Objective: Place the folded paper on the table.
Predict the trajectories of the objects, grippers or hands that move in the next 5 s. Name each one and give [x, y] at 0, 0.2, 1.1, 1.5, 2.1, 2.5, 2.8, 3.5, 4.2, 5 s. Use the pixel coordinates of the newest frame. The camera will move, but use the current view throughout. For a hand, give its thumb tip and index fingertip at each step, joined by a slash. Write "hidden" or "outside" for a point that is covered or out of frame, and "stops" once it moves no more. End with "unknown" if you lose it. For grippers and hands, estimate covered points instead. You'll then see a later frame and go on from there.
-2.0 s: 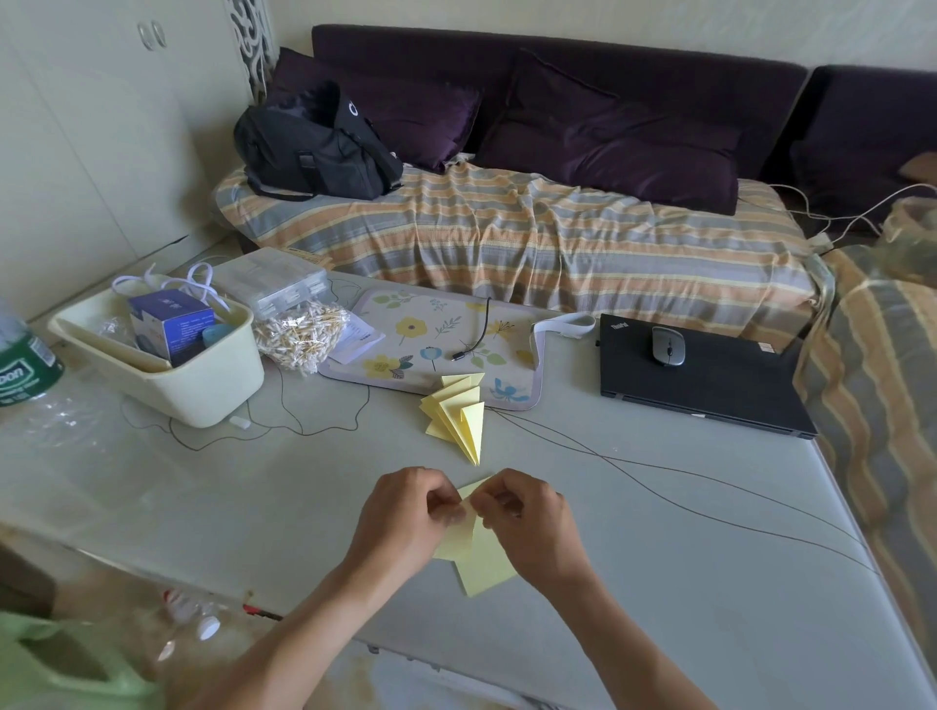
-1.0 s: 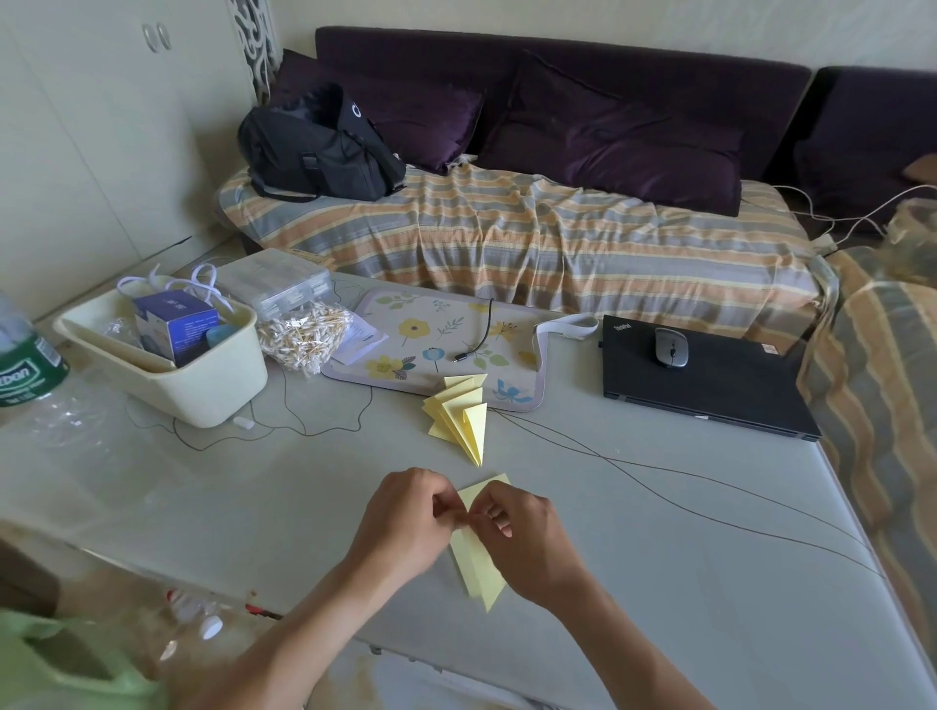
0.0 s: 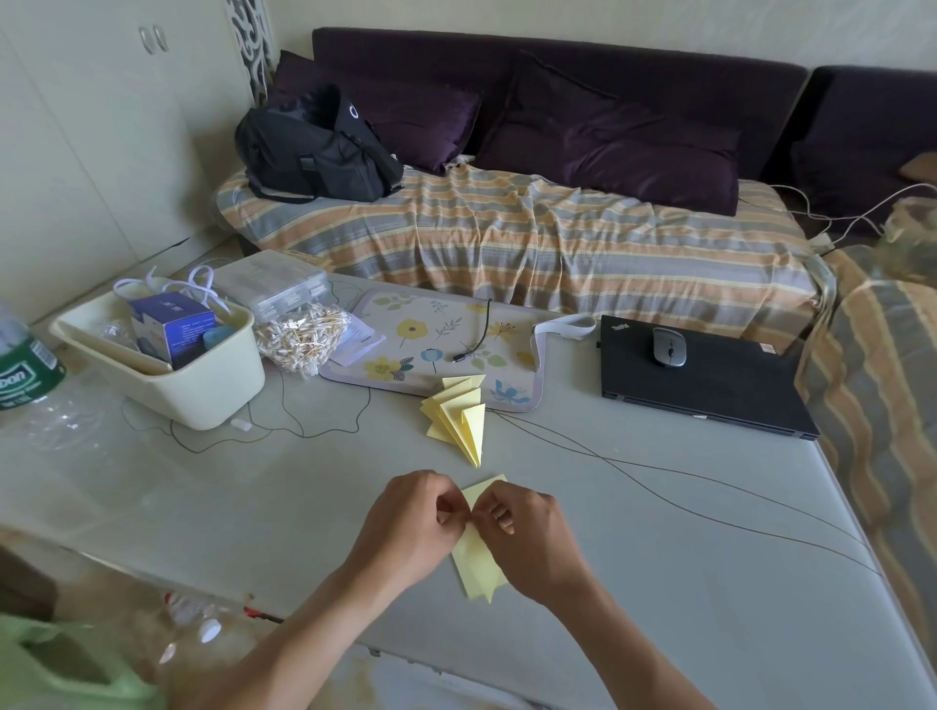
small folded yellow paper triangle: [480, 558] [471, 540] [462, 541] [461, 519] [457, 491] [479, 462] [500, 419] [484, 422] [502, 428] [502, 428]
yellow paper sheet: [474, 527] [474, 527] [474, 527] [474, 527] [474, 527] [474, 527] [474, 527] [474, 527] [443, 491] [466, 512]
left hand: [461, 506]/[464, 510] [452, 497]/[457, 506] [458, 502]/[457, 510] [454, 488]/[457, 498] [406, 484]/[433, 503] [401, 505]/[404, 479] [427, 504]/[429, 487] [438, 519]/[436, 503] [450, 533]/[442, 541] [437, 511]/[435, 519]
right hand: [483, 511]/[477, 516] [485, 505]/[482, 511] [489, 506]/[486, 513] [471, 521]/[478, 526] [496, 517]/[488, 525] [507, 500]/[496, 492] [513, 460]/[509, 449] [476, 457]/[473, 447] [495, 505]/[510, 483] [480, 501]/[490, 505]

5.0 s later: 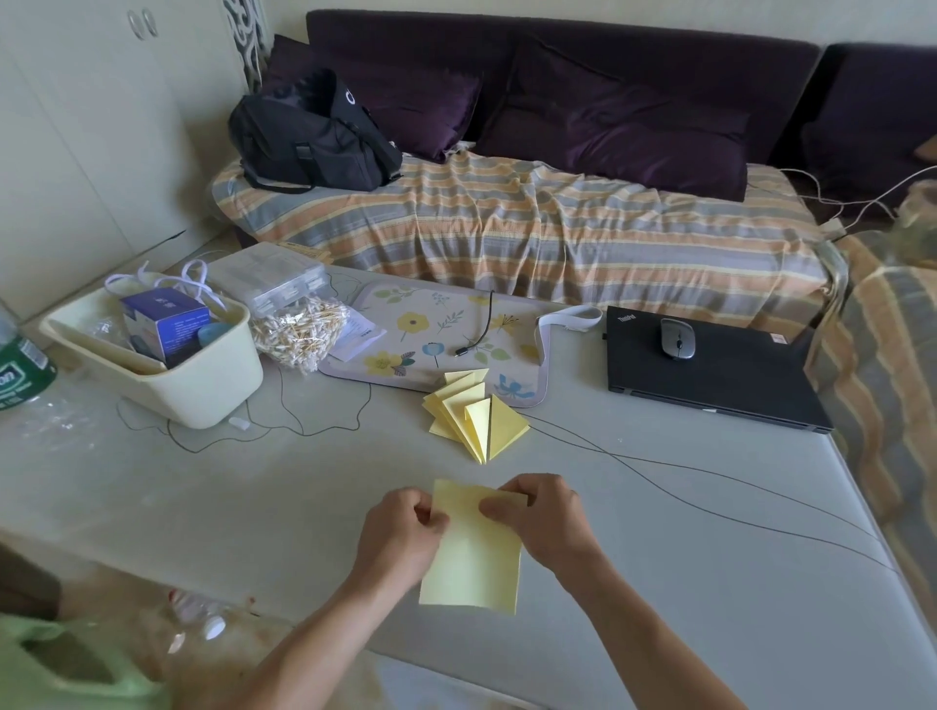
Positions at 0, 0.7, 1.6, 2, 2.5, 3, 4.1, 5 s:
yellow paper sheet: [474, 546] [484, 523] [487, 525] [495, 528] [480, 524] [475, 517] stops
left hand: [441, 512]/[439, 520] [443, 494]/[467, 485] [460, 486]/[462, 499] [481, 492]/[465, 488] [468, 489]/[475, 494] [477, 501]/[479, 474] [462, 493]/[471, 476] [460, 483]/[478, 477]
right hand: [485, 501]/[496, 505] [501, 504]/[497, 496] [500, 498]/[489, 479] [491, 501]/[500, 476] [492, 499]/[498, 485] [496, 491]/[513, 461] [496, 504]/[491, 512] [504, 491]/[498, 504]

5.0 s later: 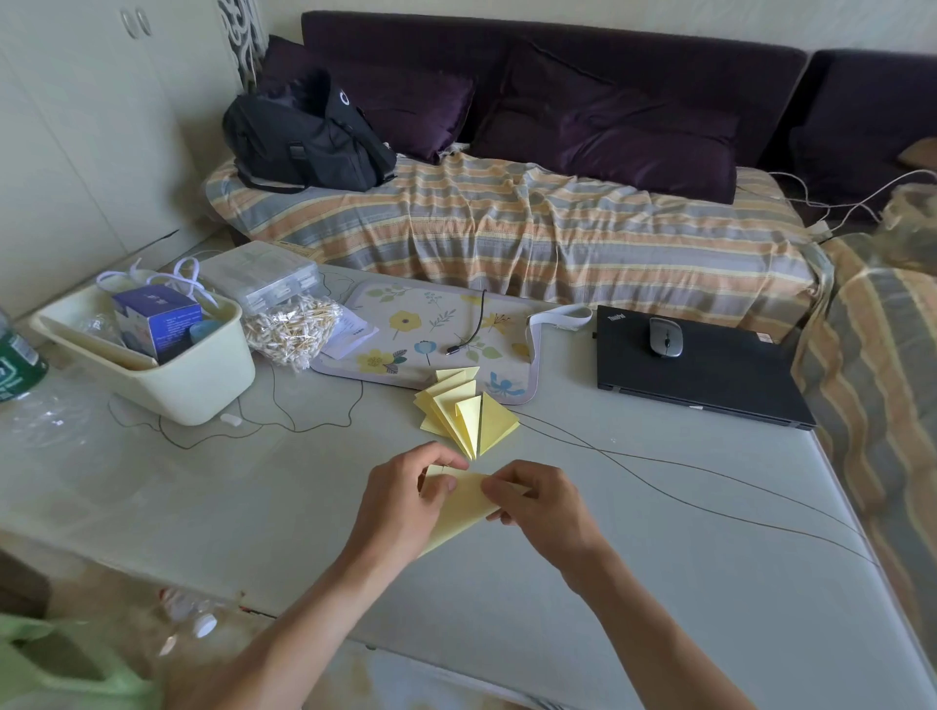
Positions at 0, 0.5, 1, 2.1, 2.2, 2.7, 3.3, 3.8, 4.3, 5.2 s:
yellow paper sheet: [460, 505] [460, 509] [454, 503] [458, 526] [456, 528] [462, 542] [473, 537] [470, 536] [469, 536] [463, 523]
left hand: [448, 476]/[466, 470] [456, 475]/[470, 472] [444, 469]/[456, 466] [465, 484]/[471, 481] [461, 484]/[467, 482] [456, 497]/[466, 497] [461, 490]/[472, 497] [455, 495]/[464, 503] [455, 495]/[464, 505] [448, 483]/[453, 485]
right hand: [492, 484]/[485, 497] [492, 485]/[487, 499] [497, 479]/[502, 479] [483, 487]/[484, 499] [482, 487]/[483, 498] [494, 487]/[489, 495] [493, 474]/[486, 488] [495, 469]/[495, 487] [498, 466]/[489, 484] [479, 493]/[478, 501]

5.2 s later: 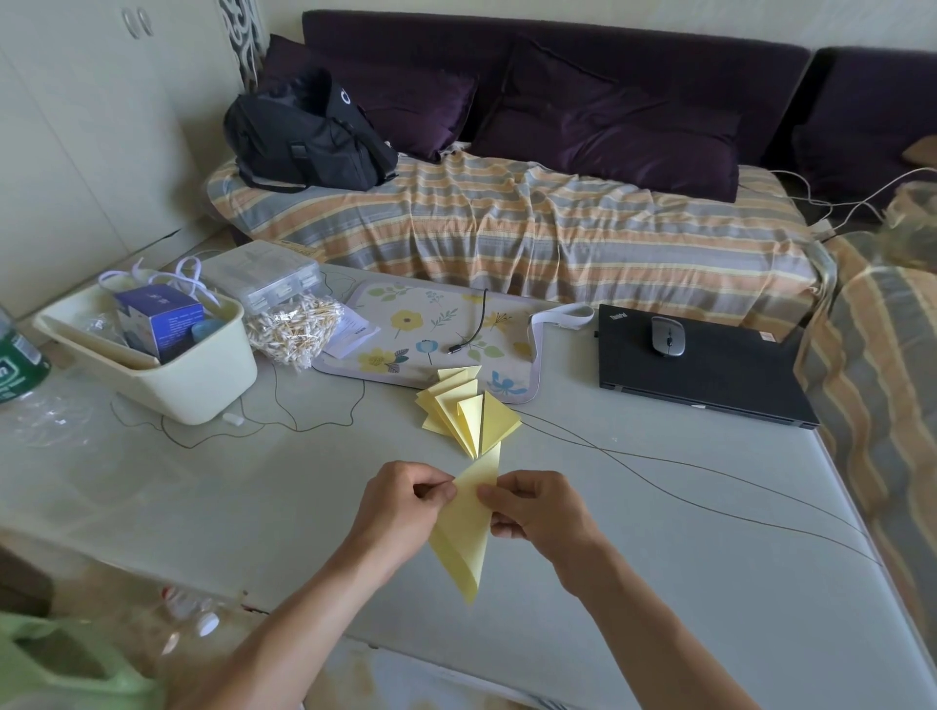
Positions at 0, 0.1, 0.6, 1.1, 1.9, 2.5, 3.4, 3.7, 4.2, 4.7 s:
yellow paper sheet: [466, 523] [468, 523] [474, 514] [471, 499] [457, 482] [447, 466] [458, 525] [477, 540] [458, 522] [479, 495]
left hand: [450, 482]/[456, 485] [453, 485]/[457, 484] [448, 482]/[460, 471] [439, 478]/[448, 473] [422, 466]/[429, 461] [409, 461]/[415, 453] [447, 500]/[449, 471] [457, 510]/[455, 515] [444, 471]/[435, 488] [417, 473]/[428, 455]
right hand: [482, 493]/[481, 501] [484, 492]/[485, 501] [490, 487]/[485, 504] [485, 487]/[480, 502] [474, 501]/[471, 511] [488, 499]/[477, 500] [491, 518]/[483, 526] [483, 490]/[493, 497] [484, 508]/[480, 507] [503, 485]/[491, 469]

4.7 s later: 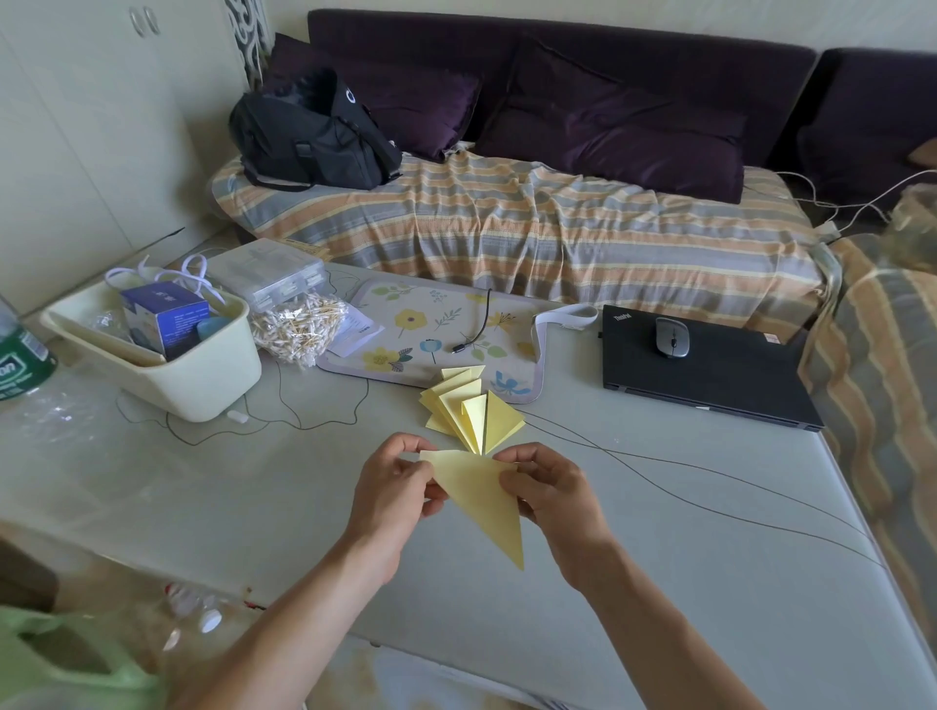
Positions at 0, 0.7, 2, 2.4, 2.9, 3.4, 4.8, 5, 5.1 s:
yellow paper sheet: [483, 495] [487, 501] [485, 500] [487, 493] [487, 506] [472, 534] [476, 511] stops
left hand: [421, 472]/[433, 454] [436, 471]/[452, 463] [437, 465]/[447, 447] [434, 469]/[440, 455] [447, 462]/[447, 469] [451, 456]/[464, 466] [470, 476]/[438, 508] stops
right hand: [506, 484]/[495, 469] [502, 476]/[490, 470] [499, 484]/[490, 463] [497, 472]/[478, 465] [502, 481]/[476, 474] [476, 480]/[475, 500] [483, 477]/[484, 500] [480, 477]/[479, 503] [477, 481]/[478, 507]

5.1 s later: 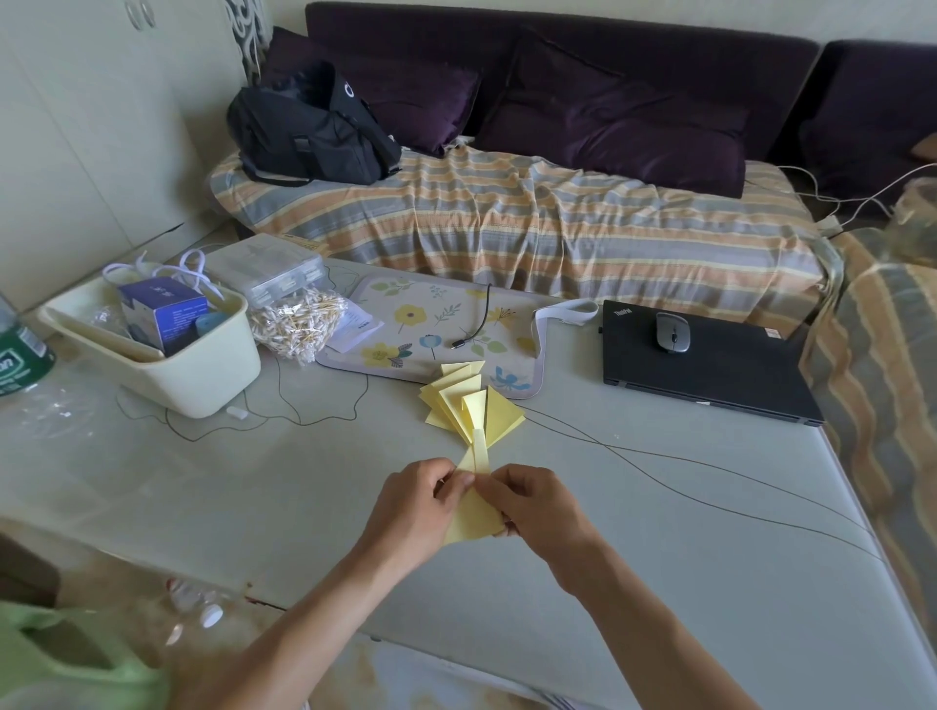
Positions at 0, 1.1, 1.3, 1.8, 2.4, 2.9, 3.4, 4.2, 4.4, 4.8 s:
yellow paper sheet: [474, 508] [440, 512] [446, 516] [471, 531] [467, 507] [464, 497] [467, 507] [485, 539] stops
left hand: [467, 468]/[436, 501] [430, 446]/[426, 473] [448, 450]/[438, 480] [466, 464]/[464, 487] [424, 441]/[439, 455] [411, 436]/[417, 451] [459, 471]/[462, 464] [467, 467]/[459, 467] [467, 465]/[467, 464] [471, 465]/[475, 468]
right hand: [477, 477]/[478, 502] [472, 488]/[464, 503] [469, 486]/[467, 502] [475, 477]/[475, 495] [486, 468]/[486, 488] [495, 465]/[491, 486] [489, 470]/[485, 474] [476, 470]/[478, 483] stops

